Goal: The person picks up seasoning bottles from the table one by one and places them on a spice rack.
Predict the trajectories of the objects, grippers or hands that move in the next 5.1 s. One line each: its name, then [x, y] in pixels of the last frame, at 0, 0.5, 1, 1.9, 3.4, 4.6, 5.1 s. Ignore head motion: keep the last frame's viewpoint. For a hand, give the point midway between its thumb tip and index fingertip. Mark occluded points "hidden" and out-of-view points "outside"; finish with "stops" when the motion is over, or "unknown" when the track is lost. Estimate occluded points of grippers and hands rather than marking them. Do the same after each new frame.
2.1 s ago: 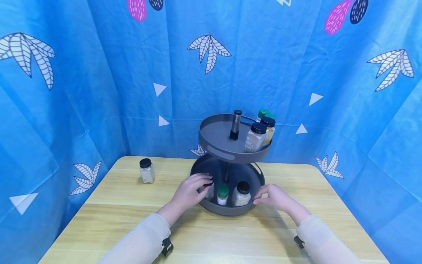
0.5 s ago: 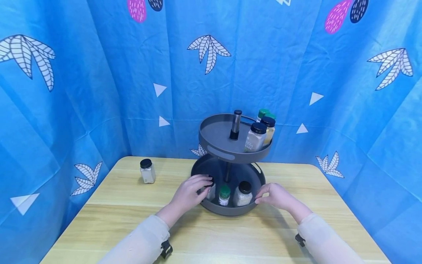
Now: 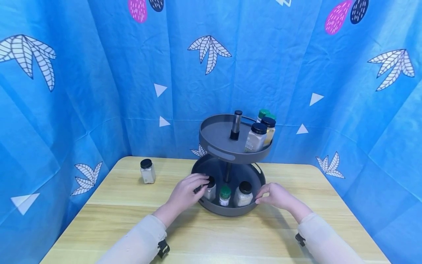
left hand: [205, 185] [200, 183] [194, 180] [178, 174] [159, 166] [151, 165] [150, 165]

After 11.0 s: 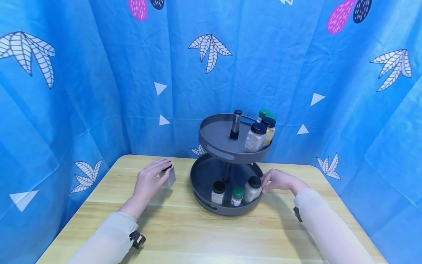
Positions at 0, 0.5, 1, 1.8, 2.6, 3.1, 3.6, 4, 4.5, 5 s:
black-capped seasoning bottle: [169, 174] [176, 173] [184, 173] [194, 175] [204, 179] [204, 182] [204, 184] stops
left hand: [166, 167] [173, 166] [181, 166] [193, 168] [204, 171] [205, 175] [205, 177] stops

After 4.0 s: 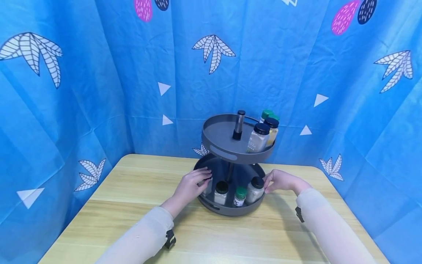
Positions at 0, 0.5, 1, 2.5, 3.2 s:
left hand: [208, 178] [207, 179] [207, 179] [199, 176] unknown

